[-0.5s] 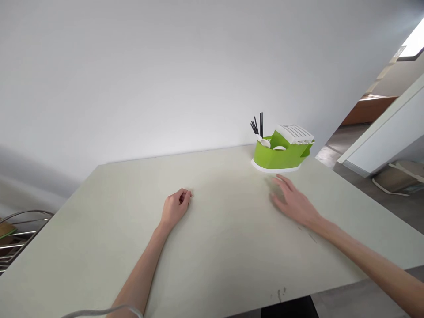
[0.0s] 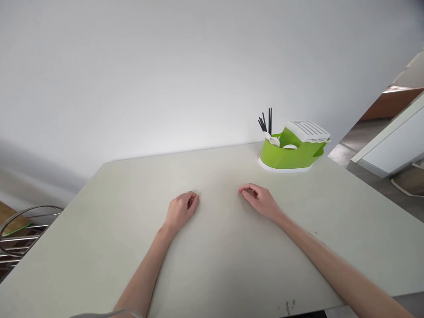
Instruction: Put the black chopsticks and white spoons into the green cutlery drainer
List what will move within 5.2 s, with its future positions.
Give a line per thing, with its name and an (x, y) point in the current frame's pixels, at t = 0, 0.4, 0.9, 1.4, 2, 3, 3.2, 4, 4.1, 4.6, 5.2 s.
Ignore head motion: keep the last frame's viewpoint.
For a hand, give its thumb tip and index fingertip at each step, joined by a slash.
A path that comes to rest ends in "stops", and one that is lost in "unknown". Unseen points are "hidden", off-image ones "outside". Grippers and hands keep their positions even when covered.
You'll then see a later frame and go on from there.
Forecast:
right hand: (244, 191)/(240, 193) (245, 192)/(241, 194) (244, 191)/(241, 194) (244, 192)/(240, 194) (245, 191)/(241, 193) (244, 190)/(241, 192) (245, 190)/(241, 192) (244, 190)/(240, 192) (244, 190)/(240, 192) (244, 190)/(241, 192) (251, 185)/(250, 181)

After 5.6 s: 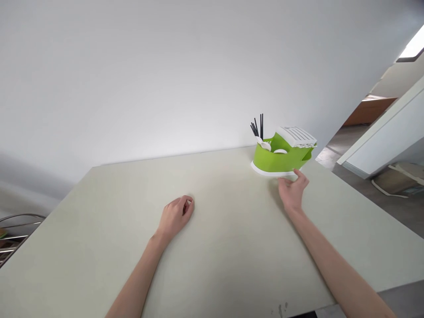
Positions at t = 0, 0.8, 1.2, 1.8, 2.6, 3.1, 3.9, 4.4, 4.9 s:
green cutlery drainer: (283, 156) (274, 160) (244, 168) (219, 177) stops
bunch of black chopsticks: (258, 128) (248, 129) (216, 141) (189, 154) (186, 155) (187, 155) (187, 155) (190, 154) (193, 156)
white spoon: (280, 151) (261, 152) (228, 163) (202, 177) stops
pair of white spoons: (264, 144) (248, 144) (216, 153) (185, 167) (183, 168) (199, 161) stops
left hand: (191, 203)/(191, 206) (191, 203)/(191, 206) (190, 203)/(191, 206) (190, 205)/(191, 206) (192, 204)/(192, 206) (189, 198)/(188, 201) (183, 128)/(179, 136) (199, 126)/(193, 130) (190, 117)/(196, 130)
right hand: (280, 178)/(293, 169) (280, 177)/(283, 169) (254, 188)/(254, 178) (234, 196)/(232, 187) (233, 196)/(231, 185) (249, 187)/(253, 179) (257, 183)/(258, 180) (256, 182)/(256, 180) (253, 183)/(253, 182)

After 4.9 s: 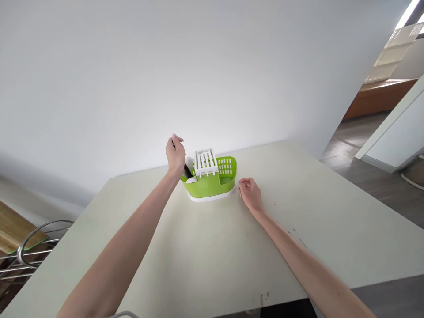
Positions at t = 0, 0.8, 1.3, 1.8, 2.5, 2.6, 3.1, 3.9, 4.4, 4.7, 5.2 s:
bunch of black chopsticks: (184, 164) (141, 158) (164, 203) (163, 212) (162, 230) (171, 234) (201, 231) (202, 216) (179, 211) (182, 210) (188, 210)
left hand: (175, 133)/(182, 143) (85, 128)/(93, 132) (167, 157)/(157, 164) unknown
right hand: (241, 185)/(241, 183) (238, 187)/(238, 185) (238, 187)/(238, 186) (238, 187)/(237, 186) (217, 203)/(219, 205) (211, 210)/(209, 212) (205, 234)/(195, 234) (202, 222)/(210, 228) (203, 219)/(201, 229) (206, 206)/(204, 223) (208, 207)/(204, 219)

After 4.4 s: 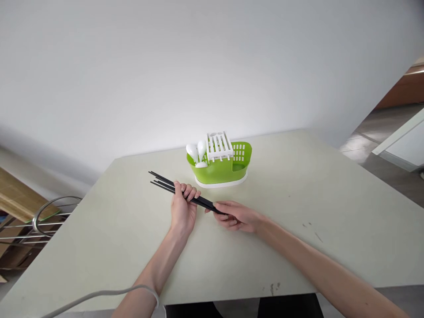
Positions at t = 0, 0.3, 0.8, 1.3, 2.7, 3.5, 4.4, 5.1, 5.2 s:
bunch of black chopsticks: (188, 194) (191, 193) (200, 193) (150, 204) (124, 243) stops
white spoon: (201, 165) (201, 165) (201, 165) (201, 165) (201, 165) (201, 165) (149, 165) (156, 221) (156, 222)
left hand: (177, 176)/(183, 193) (182, 175)/(186, 193) (198, 178)/(201, 196) (163, 190)/(158, 197) (119, 215)/(120, 208) (201, 171)/(196, 150) (136, 146)/(147, 151) (162, 199)/(164, 203) (162, 199)/(163, 203)
right hand: (214, 204)/(211, 215) (217, 191)/(214, 208) (219, 192)/(214, 205) (212, 201)/(209, 207) (212, 206)/(210, 214) stops

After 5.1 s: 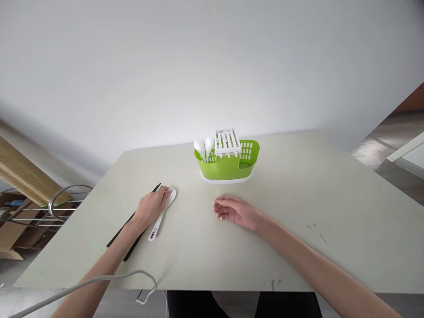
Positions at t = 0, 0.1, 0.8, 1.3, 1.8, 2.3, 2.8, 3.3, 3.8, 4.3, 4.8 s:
pair of white spoons: (204, 148) (204, 148) (204, 148) (204, 148) (208, 143) (208, 141) (209, 141) (208, 140) (207, 139) (165, 121) (176, 190)
left hand: (169, 191)/(170, 195) (169, 191)/(169, 195) (172, 182)/(170, 184) (206, 150)/(198, 138) (210, 150)/(207, 140) (207, 148)/(206, 142) (209, 141)/(204, 143) (210, 136)/(207, 139) (208, 126)/(204, 129) (149, 99)/(143, 111) (180, 167)/(165, 175)

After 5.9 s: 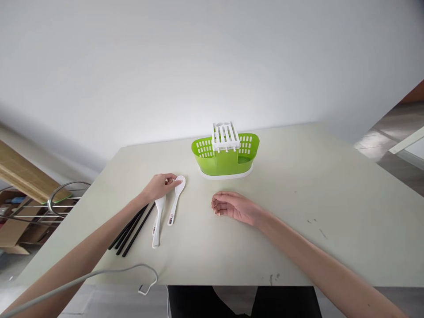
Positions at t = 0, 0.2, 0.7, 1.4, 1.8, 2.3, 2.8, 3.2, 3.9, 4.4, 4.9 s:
green cutlery drainer: (225, 155) (225, 155) (225, 155) (217, 155) (191, 153) (161, 152) (153, 153) stops
left hand: (183, 181)/(175, 186) (183, 180)/(179, 183) (191, 144)/(188, 140) (213, 139)/(215, 132) (188, 139)/(184, 130) (157, 138)/(147, 131) (149, 141)/(140, 132) (147, 140)/(144, 128) (220, 223)/(211, 230) (202, 241)/(185, 252) (202, 241)/(190, 253)
right hand: (215, 196)/(215, 203) (215, 196)/(215, 203) (215, 197)/(214, 204) (216, 196)/(215, 204) (216, 197)/(215, 204) (216, 197)/(215, 204) (215, 197)/(215, 204) (216, 198)/(214, 204) (228, 178)/(231, 187) (224, 201)/(226, 209) (241, 233)/(239, 234)

